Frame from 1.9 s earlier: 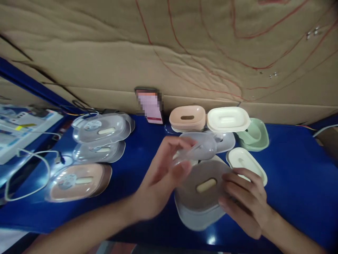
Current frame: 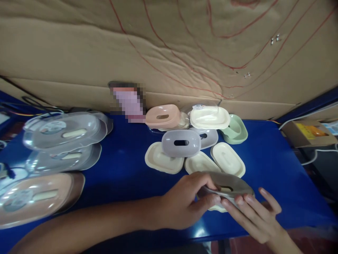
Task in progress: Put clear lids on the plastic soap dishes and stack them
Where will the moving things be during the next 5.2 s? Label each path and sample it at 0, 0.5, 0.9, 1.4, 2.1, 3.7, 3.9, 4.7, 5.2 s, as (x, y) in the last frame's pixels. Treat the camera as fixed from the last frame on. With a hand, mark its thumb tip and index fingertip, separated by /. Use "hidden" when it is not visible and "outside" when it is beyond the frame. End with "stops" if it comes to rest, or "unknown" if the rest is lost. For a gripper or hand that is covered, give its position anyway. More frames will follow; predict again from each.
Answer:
grey slotted soap dish: (226, 185) (217, 163) (206, 171) stops
cream soap dish tray: (222, 202) (269, 187) (258, 178) (256, 198) stops
clear plastic lid with sticker: (33, 197) (33, 197) (33, 197) (89, 215) (152, 187) (206, 137) stops
pink slotted soap dish: (38, 201) (38, 201) (38, 201) (88, 222) (147, 224) (272, 171) (277, 188) stops
cream soap dish tray: hidden hidden hidden hidden hidden outside (192, 244) (263, 144) (265, 152)
clear plastic lid with sticker: (62, 129) (62, 129) (62, 129) (62, 129) (62, 129) (62, 129) (62, 129) (69, 139) (161, 224)
grey slotted soap dish: (66, 134) (66, 134) (66, 134) (66, 134) (66, 134) (66, 134) (66, 134) (75, 142) (166, 224)
left hand: (222, 199)/(217, 197) (216, 184)/(214, 178) (180, 207)/(190, 188) (87, 237)/(86, 213) (147, 207)/(143, 191) (180, 241)/(188, 236) (183, 241)/(191, 236) (89, 156)/(68, 128) (164, 238)/(168, 209)
right hand: (236, 201)/(219, 207) (267, 197)/(268, 189) (248, 183)/(253, 168) (171, 224)/(159, 213) (157, 240)/(148, 233) (264, 184)/(268, 167) (215, 226)/(210, 209) (261, 158)/(262, 149) (202, 239)/(197, 212)

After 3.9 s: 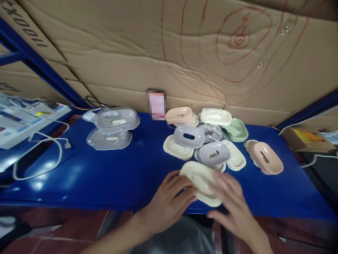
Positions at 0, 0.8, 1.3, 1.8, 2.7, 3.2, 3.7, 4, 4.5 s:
cream soap dish tray: (202, 183) (258, 140) (255, 138) stops
clear plastic lid with sticker: (116, 118) (121, 122) (177, 187) (183, 179) (232, 157) stops
grey slotted soap dish: (117, 121) (123, 125) (179, 191) (178, 186) (180, 186) (243, 156) (237, 146) stops
cream soap dish tray: hidden hidden hidden hidden hidden (182, 193) (182, 190) (188, 194) (214, 145)
left hand: (193, 196)/(199, 194) (130, 135)/(121, 115) (175, 208)/(182, 179) (174, 202)/(171, 172) (179, 210)/(180, 190) (179, 209)/(185, 194) (178, 205)/(183, 196) (184, 213)/(188, 198) (144, 171)/(148, 158)
right hand: (218, 198)/(214, 182) (258, 154)/(260, 147) (207, 204)/(204, 181) (201, 203)/(196, 187) (199, 204)/(195, 189) (241, 172)/(248, 165) (238, 162)/(248, 149) (201, 214)/(194, 194) (214, 160)/(213, 153)

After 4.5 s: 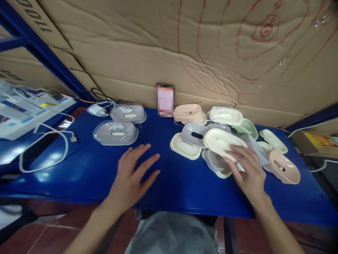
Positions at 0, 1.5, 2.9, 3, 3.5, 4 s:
cream soap dish tray: (225, 145) (189, 179) (191, 173) stops
clear plastic lid with sticker: (116, 131) (152, 155) (190, 171) stops
grey slotted soap dish: (117, 134) (153, 159) (132, 155) (136, 149) (177, 151) (188, 155)
cream soap dish tray: hidden hidden (143, 183) (142, 183) (203, 173) (205, 134)
left hand: (152, 168)/(158, 156) (146, 171)/(147, 155) (120, 174)/(127, 166) (122, 168)/(130, 160) (167, 160)/(174, 157) (178, 164)/(184, 152)
right hand: (226, 161)/(225, 154) (181, 197)/(180, 177) (150, 197)/(144, 190) (147, 202)/(142, 196) (206, 192)/(201, 182) (197, 157)/(194, 145)

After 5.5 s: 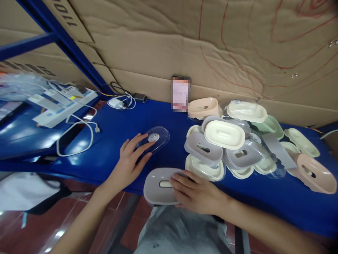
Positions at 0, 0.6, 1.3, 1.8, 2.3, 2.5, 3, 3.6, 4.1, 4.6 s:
cream soap dish tray: (204, 169) (204, 169) (204, 169) (204, 169) (204, 169) (204, 169) (204, 169) (204, 169) (204, 168) (168, 167)
clear plastic lid with sticker: (154, 139) (153, 139) (153, 139) (153, 139) (161, 136) (176, 130) (184, 130) stops
grey slotted soap dish: (166, 186) (173, 185) (248, 128) (243, 129) stops
cream soap dish tray: (166, 184) (155, 197) (174, 157) (222, 179) (302, 140) stops
left hand: (148, 156)/(155, 145) (165, 200)/(160, 170) (169, 159)/(170, 149) (201, 177)/(207, 165) (162, 144)/(159, 132) (177, 137)/(174, 127) (180, 135)/(181, 122) (153, 120)/(156, 116) (189, 188)/(197, 174) (158, 181)/(156, 178)
right hand: (175, 205)/(175, 191) (184, 210)/(181, 196) (258, 146)/(258, 133) (239, 206)/(234, 209) (298, 146)/(303, 147) (296, 147)/(298, 147) (297, 147)/(297, 144) (219, 200)/(212, 196) (206, 194)/(200, 182) (204, 190)/(200, 179)

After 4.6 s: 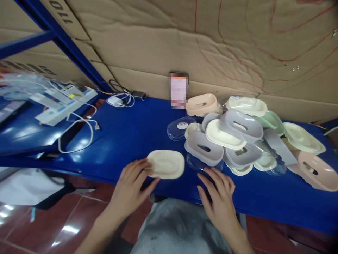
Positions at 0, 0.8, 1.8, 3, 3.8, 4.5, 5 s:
cream soap dish tray: (166, 164) (168, 172) (173, 173) hidden hidden hidden hidden
clear plastic lid with sticker: (204, 163) (212, 168) stops
grey slotted soap dish: (204, 147) (204, 149) (169, 174) (170, 177) (170, 174) (170, 176) (166, 172)
clear plastic lid with sticker: (181, 128) (181, 128) (181, 128) (171, 174) (171, 172) (170, 174) (166, 169)
left hand: (156, 177)/(154, 174) (158, 184)/(159, 182) (166, 189)/(169, 173) (160, 192)/(169, 174) (169, 191)/(172, 168) (169, 190)/(173, 170) (163, 182)/(165, 162)
right hand: (202, 187)/(198, 176) (212, 169)/(209, 159) (199, 183)/(191, 173) (190, 188)/(183, 174) (198, 186)/(185, 176) (197, 186)/(183, 176) (191, 185)/(185, 169)

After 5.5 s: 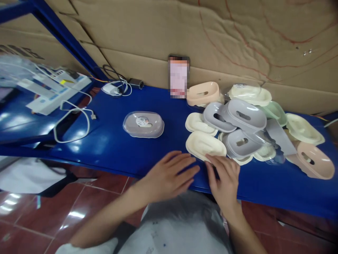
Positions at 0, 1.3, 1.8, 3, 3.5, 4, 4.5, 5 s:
grey slotted soap dish: (243, 143) (243, 143) (243, 143) (243, 143) (243, 143) (229, 154) (197, 168) (196, 168)
clear plastic lid with sticker: (212, 157) (212, 157) (212, 157) (199, 160) (197, 163) (177, 133) stops
cream soap dish tray: (205, 147) (186, 169) (196, 166) hidden hidden hidden hidden hidden
grey slotted soap dish: (246, 116) (203, 165) (197, 167) (198, 164) (196, 166) (177, 136) stops
cream soap dish tray: (241, 159) (241, 159) (241, 159) (241, 159) (241, 159) (241, 159) (234, 147) (218, 153)
left hand: (187, 175)/(199, 165) (185, 182)/(187, 168) (186, 184)/(190, 172) (192, 179)/(199, 169) (187, 180)/(196, 172) (195, 174)/(207, 163) (191, 182)/(190, 174) (186, 183)/(186, 173)
right hand: (210, 166)/(206, 156) (215, 184)/(205, 177) (206, 185)/(197, 179) (210, 180)/(211, 163) (208, 181)/(208, 166) (221, 173)/(213, 161) (233, 165)/(234, 153) (223, 177)/(217, 170)

